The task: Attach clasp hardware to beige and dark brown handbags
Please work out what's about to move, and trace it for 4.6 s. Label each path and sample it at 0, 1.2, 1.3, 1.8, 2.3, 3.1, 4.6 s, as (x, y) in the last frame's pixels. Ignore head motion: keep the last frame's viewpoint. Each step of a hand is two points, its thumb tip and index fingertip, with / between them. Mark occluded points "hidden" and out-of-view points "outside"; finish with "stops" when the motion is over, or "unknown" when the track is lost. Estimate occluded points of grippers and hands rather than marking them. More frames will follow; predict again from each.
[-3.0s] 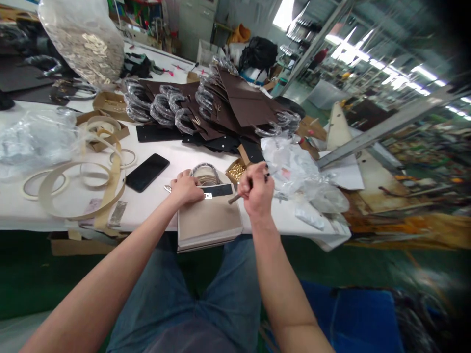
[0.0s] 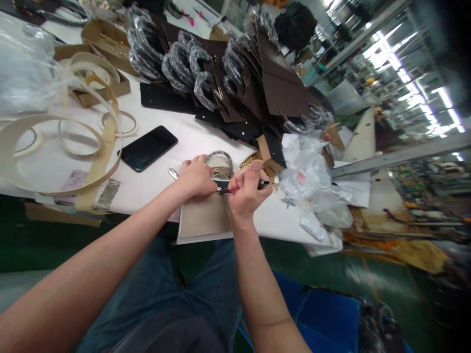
metal hand tool: (243, 187) (232, 180) (231, 182) (257, 190) (249, 189) (243, 179) (223, 173)
right hand: (259, 160)/(244, 185) (240, 147)/(233, 175) (237, 152)/(231, 180) (286, 157)/(264, 183) (256, 160)/(244, 183) (256, 139)/(248, 168) (220, 125)/(227, 146)

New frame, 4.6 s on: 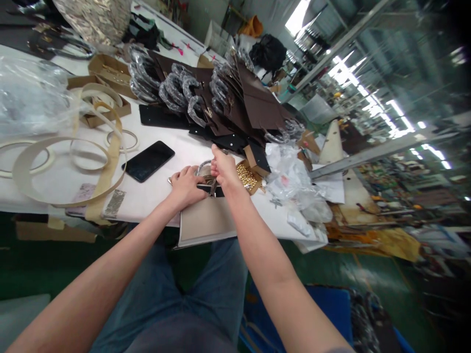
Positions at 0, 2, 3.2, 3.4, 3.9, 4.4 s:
handbag panel, dark brown with beige lining: (207, 214) (210, 211) (232, 220) (237, 226) (242, 248) (235, 240)
metal hand tool: (216, 178) hidden (271, 203) stops
left hand: (206, 192)/(207, 187) (207, 191)/(206, 185) (211, 216)/(205, 200) (217, 228)/(212, 213) (230, 253)/(216, 227) (214, 230)/(220, 228)

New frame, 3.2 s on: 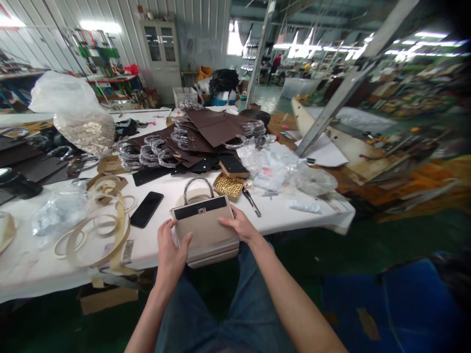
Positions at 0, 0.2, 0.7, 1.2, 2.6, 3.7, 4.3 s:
handbag panel, dark brown with beige lining: (207, 228) (210, 232) (218, 248) (215, 244) (235, 227) (289, 242) (294, 256)
left hand: (188, 232)/(179, 221) (190, 239)/(182, 229) (199, 253)/(188, 238) (180, 240)/(193, 238) (183, 194)/(175, 180) (205, 207)/(205, 208) (204, 206)/(208, 194)
right hand: (221, 219)/(220, 207) (229, 227)/(227, 215) (241, 237)/(237, 228) (237, 226)/(236, 218) (257, 218)/(255, 214) (340, 262)/(341, 239) (349, 265)/(348, 244)

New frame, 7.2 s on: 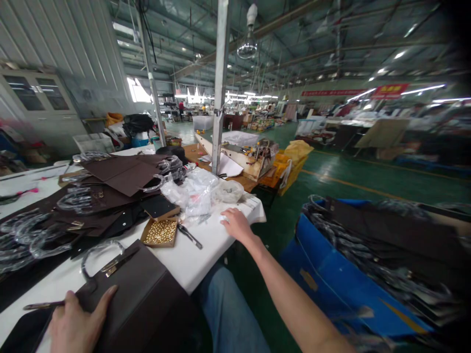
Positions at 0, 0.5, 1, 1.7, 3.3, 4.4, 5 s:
handbag panel, dark brown with beige lining: (132, 299) (141, 297) (150, 295) (122, 310) stops
white paper wrapper: (227, 218) (221, 215) (217, 228) (198, 270) (213, 218) (211, 218) (195, 221)
right hand: (221, 223)/(218, 217) (222, 219)/(223, 213) (219, 223)/(214, 227) (198, 270)/(195, 256) (224, 214)/(222, 208) (222, 214)/(225, 211) (216, 215)/(220, 217)

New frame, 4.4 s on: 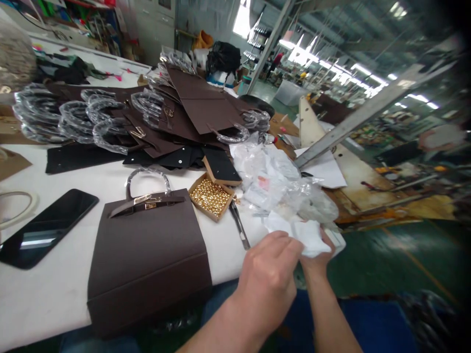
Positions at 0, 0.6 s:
white paper wrapper: (298, 233) (275, 222)
left hand: (291, 254)/(310, 251) (250, 228)/(246, 219)

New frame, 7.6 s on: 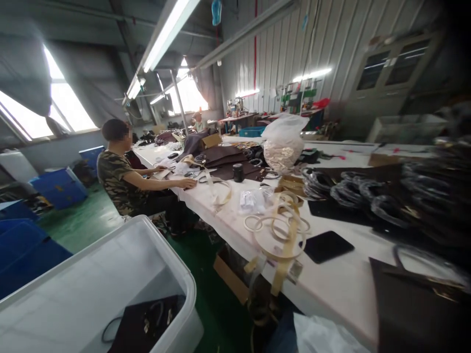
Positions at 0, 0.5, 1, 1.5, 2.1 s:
white paper wrapper: hidden hidden (307, 323) outside (311, 326)

